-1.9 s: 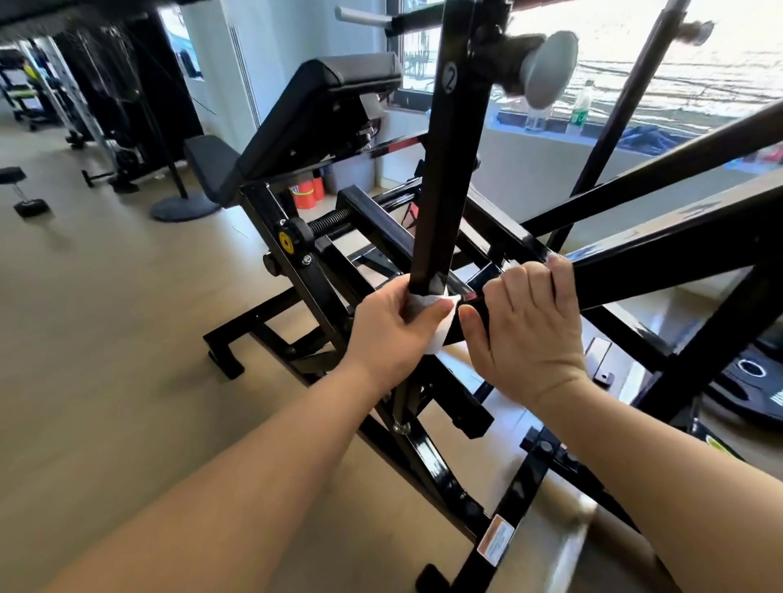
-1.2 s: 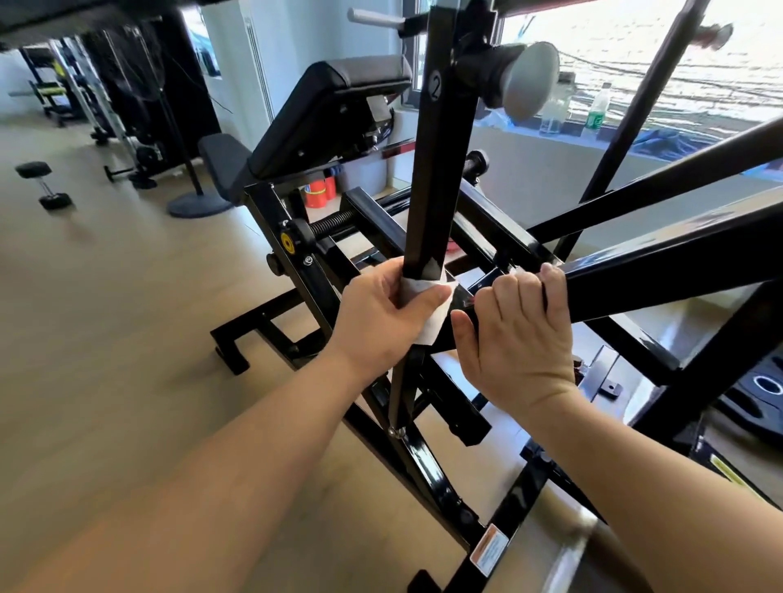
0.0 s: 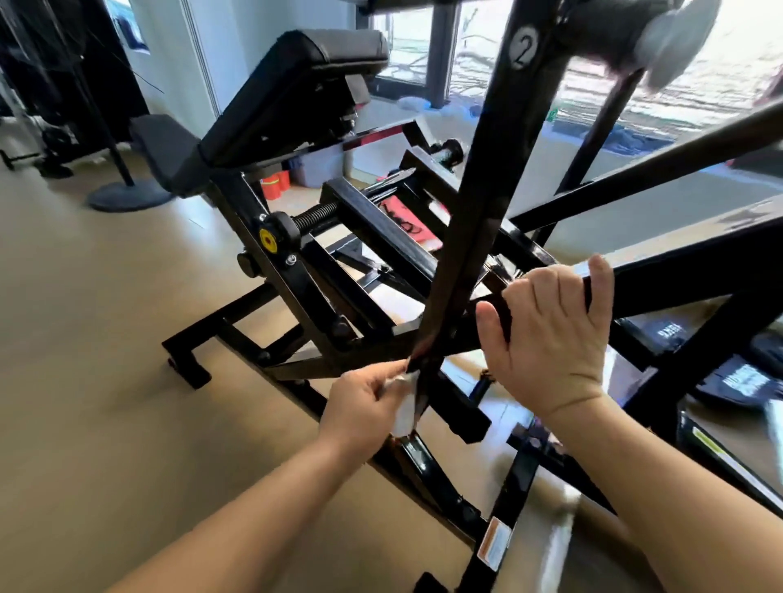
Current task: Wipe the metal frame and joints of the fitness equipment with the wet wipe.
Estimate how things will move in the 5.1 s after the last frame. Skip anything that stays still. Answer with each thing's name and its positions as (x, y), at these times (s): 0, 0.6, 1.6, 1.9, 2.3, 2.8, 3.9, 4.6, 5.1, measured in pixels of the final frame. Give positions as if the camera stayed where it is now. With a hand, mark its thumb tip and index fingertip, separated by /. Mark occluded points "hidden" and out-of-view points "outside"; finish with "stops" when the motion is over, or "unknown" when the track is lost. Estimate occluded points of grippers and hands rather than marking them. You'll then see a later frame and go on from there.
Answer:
white wet wipe: (403, 402) (383, 341) (387, 348) (388, 324) (414, 316) (404, 351) (369, 335) (313, 291) (310, 270)
left hand: (414, 373)/(423, 358) (378, 334)/(404, 327) (382, 343)/(395, 317) (395, 355)/(412, 314) (413, 356)/(427, 310) (405, 359)/(428, 309) (369, 362)/(384, 326) (325, 347)/(335, 299) (322, 330)/(320, 273)
right hand: (495, 301)/(523, 306) (405, 341)/(440, 335) (413, 335)/(440, 339) (410, 341)/(442, 339) (403, 345)/(445, 341) (409, 346)/(444, 339) (409, 357)/(444, 372) (346, 339)/(373, 345) (349, 334)/(371, 346)

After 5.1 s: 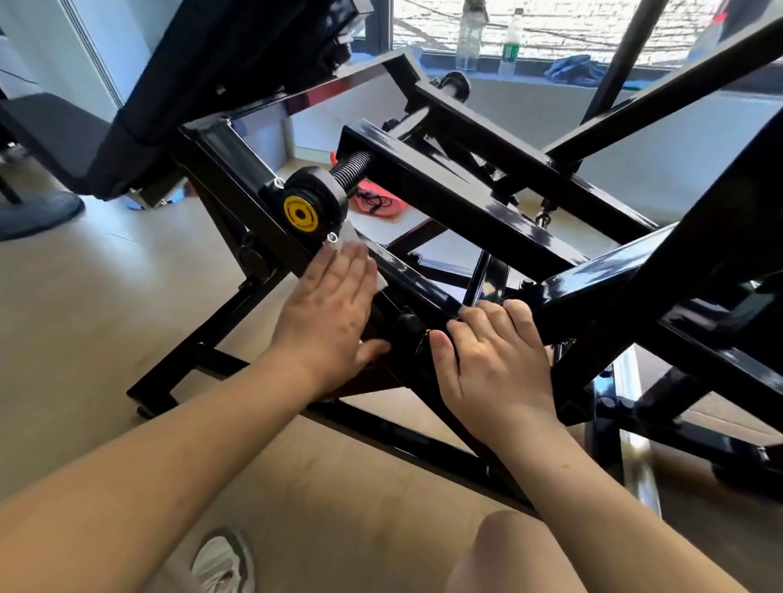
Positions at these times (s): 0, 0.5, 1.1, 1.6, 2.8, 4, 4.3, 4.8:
white wet wipe: (355, 251) (400, 313) (422, 314) (440, 314) (534, 289) (552, 301) (494, 327) (468, 341)
left hand: (388, 330)/(370, 252) (396, 334)/(408, 316) (466, 346)/(459, 297) (466, 355)/(484, 321) (551, 293)/(541, 276) (562, 325)/(555, 285) (517, 348)/(515, 324) (493, 373)/(481, 320)
right hand: (444, 326)/(462, 337) (437, 330)/(459, 335) (468, 333)/(524, 322) (468, 325)/(520, 330) (628, 306)/(715, 250) (606, 352)/(621, 328) (610, 352)/(624, 331) (606, 353)/(627, 336)

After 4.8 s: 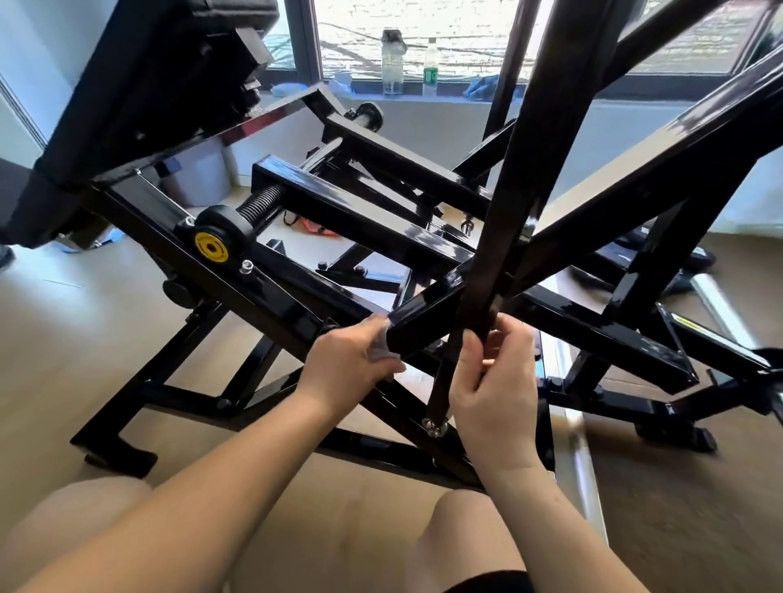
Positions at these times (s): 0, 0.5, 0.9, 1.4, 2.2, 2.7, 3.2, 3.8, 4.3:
white wet wipe: (380, 341) (372, 345) (480, 340) (761, 125) (563, 194) (728, 79) outside outside (571, 239)
left hand: (404, 366)/(391, 321) (377, 354)/(372, 324) (489, 318)/(485, 318) (533, 259)/(496, 210) (538, 248)/(513, 236) (536, 240)/(518, 237) (532, 240)/(520, 240) (526, 246)/(514, 245) (543, 255)/(518, 235)
right hand: (468, 334)/(486, 319) (468, 336)/(487, 321) (507, 325)/(496, 311) outside/(781, 126) (537, 283)/(531, 250) (679, 140)/(682, 121) outside (742, 102)/outside (514, 302)/(535, 238)

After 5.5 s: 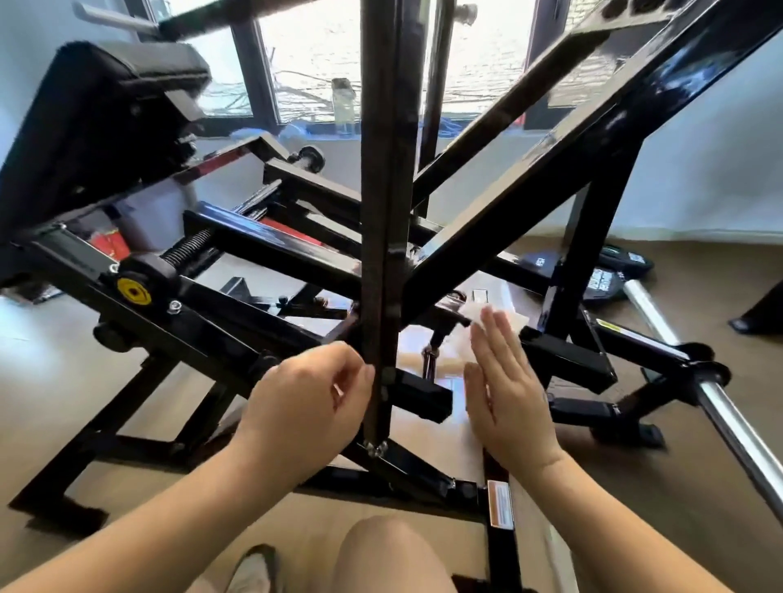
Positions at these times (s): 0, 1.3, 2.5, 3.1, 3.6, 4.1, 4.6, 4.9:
white wet wipe: (492, 318) (563, 337) (580, 356) (570, 356) (497, 331) (457, 307) (518, 336) (600, 368)
left hand: (370, 366)/(372, 371) (465, 380)/(469, 323) (457, 393)/(463, 338) (468, 390)/(467, 332) (460, 389)/(450, 335) (452, 407)/(457, 348) (479, 407)/(467, 362) (485, 398)/(469, 354)
right hand: (469, 364)/(475, 323) (549, 334)/(553, 325) (585, 351)/(591, 352) (538, 350)/(576, 365) (485, 352)/(499, 321) (461, 321)/(460, 293) (511, 356)/(517, 319) (583, 379)/(596, 345)

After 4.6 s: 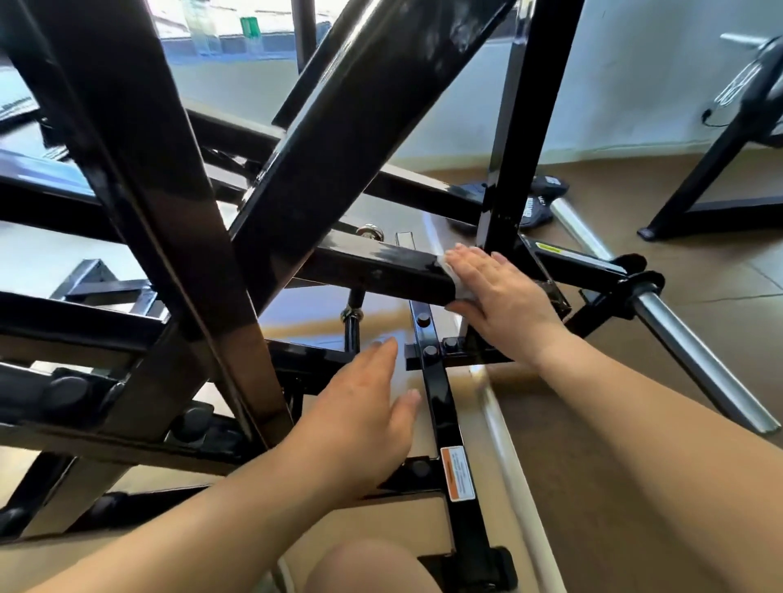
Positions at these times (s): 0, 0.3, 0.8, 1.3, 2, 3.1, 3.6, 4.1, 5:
white wet wipe: (455, 276) (552, 299) (408, 271) (551, 284) (553, 267) outside outside (22, 487) (81, 437)
left hand: (418, 384)/(394, 323) (425, 370)/(395, 311) (421, 370)/(399, 303) (453, 371)/(437, 298) (455, 392)/(445, 320) outside outside (20, 516)/(51, 464) (74, 475)/(98, 422)
right hand: (450, 303)/(452, 253) (535, 315)/(543, 272) (393, 303)/(409, 242) (544, 294)/(548, 275) (561, 272)/(544, 266) outside outside outside outside/(23, 375)

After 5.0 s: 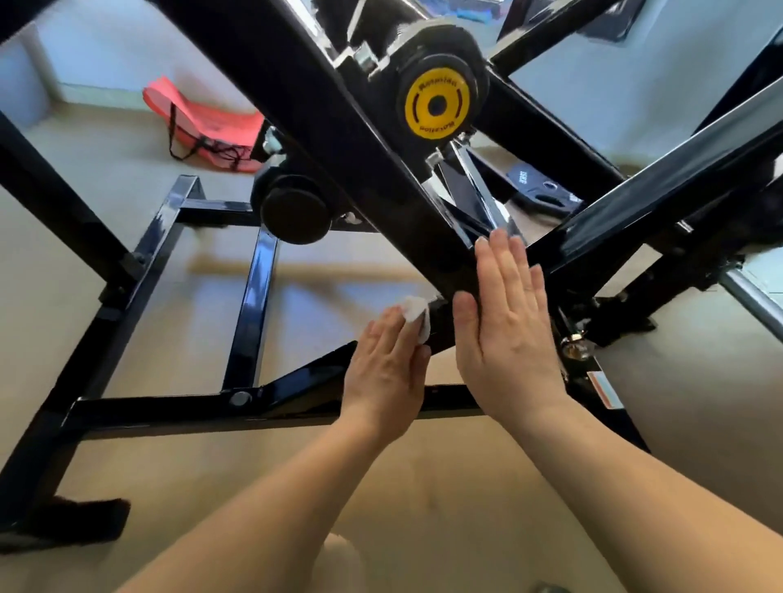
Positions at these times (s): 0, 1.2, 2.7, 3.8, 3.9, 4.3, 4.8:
white wet wipe: (412, 315) (323, 362) (294, 368) (402, 327) (401, 323) (447, 333) (554, 364)
left hand: (421, 343)/(415, 306) (337, 369)/(312, 349) (313, 362)/(300, 361) (409, 342)/(393, 308) (418, 337)/(397, 304) (455, 361)/(445, 330) (434, 384)/(426, 355)
right hand: (467, 291)/(488, 241) (464, 287)/(486, 253) (456, 285)/(494, 254) (457, 296)/(485, 251) (469, 301)/(486, 249) (493, 365)/(470, 367) (551, 363)/(544, 356)

